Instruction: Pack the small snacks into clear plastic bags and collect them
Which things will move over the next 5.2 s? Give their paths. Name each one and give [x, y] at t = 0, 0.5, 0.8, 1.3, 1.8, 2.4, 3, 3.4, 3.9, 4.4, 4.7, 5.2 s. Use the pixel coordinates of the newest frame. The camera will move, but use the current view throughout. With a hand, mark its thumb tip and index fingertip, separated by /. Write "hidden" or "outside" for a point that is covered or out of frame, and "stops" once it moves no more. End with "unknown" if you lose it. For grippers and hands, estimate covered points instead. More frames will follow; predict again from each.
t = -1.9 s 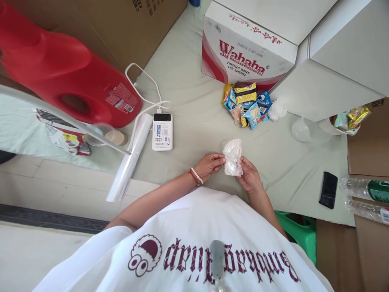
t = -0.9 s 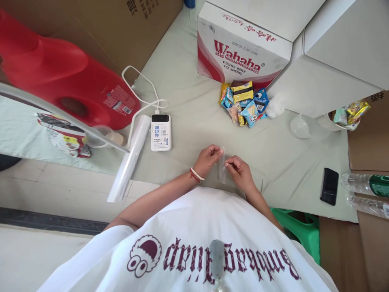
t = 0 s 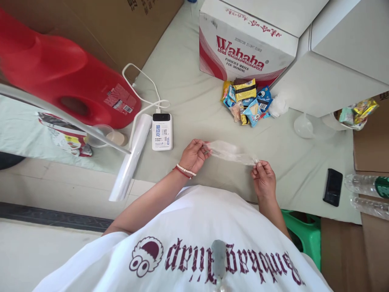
clear plastic bag: [230, 152] [223, 159] [228, 152] [231, 152] [228, 146] [219, 145] [222, 155] [220, 157] [224, 152] stops
light blue snack packet: [253, 112] [253, 112] [253, 112] [253, 112] [253, 112] [253, 112] [253, 112] [253, 112] [253, 112] [253, 112] [260, 114] [235, 148]
left hand: [206, 140]/[200, 145] [211, 134]/[205, 140] [211, 119]/[206, 127] [220, 148]/[214, 149] [215, 159]/[221, 156] [212, 165]/[214, 150] [204, 163]/[207, 154] [217, 152]/[220, 141] [214, 146]/[213, 131] [209, 154]/[210, 140] [209, 157]/[211, 143] [211, 157]/[210, 141]
right hand: [257, 163]/[257, 164] [227, 164]/[229, 150] [234, 147]/[234, 148] [248, 143]/[251, 145] [241, 152]/[239, 156] [224, 150]/[227, 148] [263, 151]/[261, 154] [231, 148]/[232, 145] [243, 157]/[249, 149] [259, 133]/[266, 122] [256, 124]/[262, 110] [238, 155]/[235, 143]

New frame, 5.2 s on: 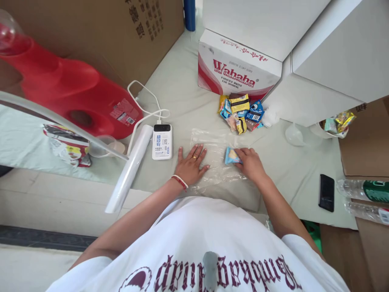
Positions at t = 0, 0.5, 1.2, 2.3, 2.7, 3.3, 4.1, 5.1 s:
clear plastic bag: [216, 161] [216, 161] [221, 159] [223, 161] [220, 162] [224, 164] [231, 161] [273, 143]
light blue snack packet: [232, 156] [229, 152] [220, 163] [220, 163] [220, 163] [221, 164] [231, 159] [273, 143]
left hand: [209, 165]/[207, 149] [209, 167]/[208, 149] [195, 174]/[197, 176] [206, 154]/[203, 156] [207, 151]/[205, 147] [209, 159]/[209, 163] [226, 164]/[225, 160] [185, 182]/[188, 175]
right hand: [235, 162]/[232, 151] [233, 158]/[230, 145] [245, 183]/[240, 182] [222, 140]/[222, 139] [218, 145]/[220, 146] [217, 174]/[209, 167] [233, 162]/[229, 159] unknown

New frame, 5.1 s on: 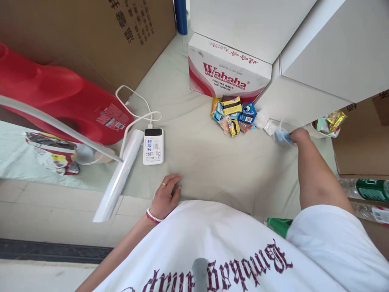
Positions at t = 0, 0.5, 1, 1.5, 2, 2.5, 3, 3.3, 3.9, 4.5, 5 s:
clear plastic bag: [266, 145] [284, 137] stops
light blue snack packet: [266, 145] [285, 137] stops
clear plastic bag: [270, 127] [269, 128] [236, 165] [230, 173] [226, 173] [221, 173] [224, 171] [233, 177] [249, 175] [230, 172] [217, 163]
left hand: [178, 187]/[182, 180] [177, 188]/[182, 182] [212, 179]/[212, 172] [229, 178]/[227, 176] [227, 176]/[226, 177] [219, 166]/[215, 170] [206, 165]/[203, 160] [227, 180]/[231, 170] [235, 181]/[233, 180] [223, 176]/[220, 177] [200, 156]/[199, 163]

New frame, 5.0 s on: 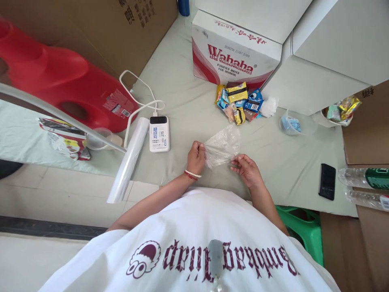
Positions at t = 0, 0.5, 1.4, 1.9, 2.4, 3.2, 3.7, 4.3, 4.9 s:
clear plastic bag: [222, 146] [221, 152] [223, 152] [222, 150] [222, 147] [228, 144] [227, 148] [223, 162] [227, 158]
left hand: [205, 143]/[204, 151] [212, 154]/[208, 150] [221, 158]/[219, 162] [223, 159]/[216, 161] [220, 154]/[210, 159] [214, 148]/[212, 161] [219, 154]/[201, 157] [199, 165]/[194, 163] [199, 138]/[197, 145]
right hand: [238, 156]/[236, 159] [231, 153]/[235, 155] [223, 158]/[225, 160] [223, 159]/[225, 162] [219, 166]/[220, 168] [216, 165]/[217, 164] [244, 159]/[244, 162] [253, 164]/[259, 150] [258, 145]/[258, 150]

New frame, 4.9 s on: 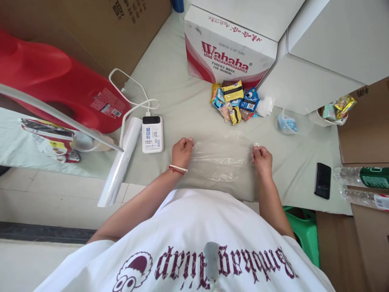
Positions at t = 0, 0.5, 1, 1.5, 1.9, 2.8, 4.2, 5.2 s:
clear plastic bag: [222, 159] [228, 157] [229, 158] [222, 153] [225, 151] [222, 154] stops
yellow and black snack packets: [233, 92] [233, 92] [233, 92] [233, 92] [233, 92] [236, 94] [254, 154] [218, 150]
left hand: [193, 138]/[192, 146] [211, 152]/[213, 142] [217, 142]/[212, 141] [193, 133]/[191, 127] [212, 156]/[215, 143] [211, 166]/[211, 148] [208, 165]/[204, 145] [200, 163]/[194, 144]
right hand: [254, 145]/[254, 150] [252, 145]/[251, 148] [252, 148]/[251, 151] [253, 145]/[252, 147] [239, 164]/[239, 153] [236, 109]/[243, 98] [252, 163]/[250, 150] [223, 157]/[216, 145]

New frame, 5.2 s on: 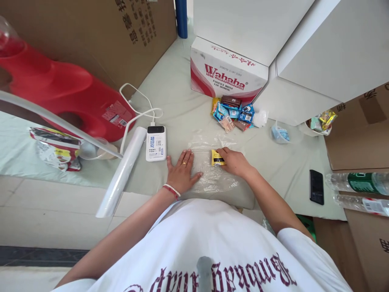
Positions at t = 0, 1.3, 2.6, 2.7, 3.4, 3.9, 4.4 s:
clear plastic bag: [216, 168] [216, 158] [223, 159] [224, 159] [220, 160] [216, 160] [228, 161]
left hand: [200, 171]/[195, 153] [198, 166]/[196, 156] [214, 160]/[222, 157] [214, 160]/[222, 157] [200, 154]/[209, 143] [192, 155]/[192, 157] [213, 158]/[213, 161]
right hand: [223, 164]/[216, 153] [233, 151]/[236, 155] [220, 137]/[220, 134] [222, 136]/[221, 136] [220, 167]/[208, 161] [219, 166]/[210, 162] [217, 173]/[210, 167]

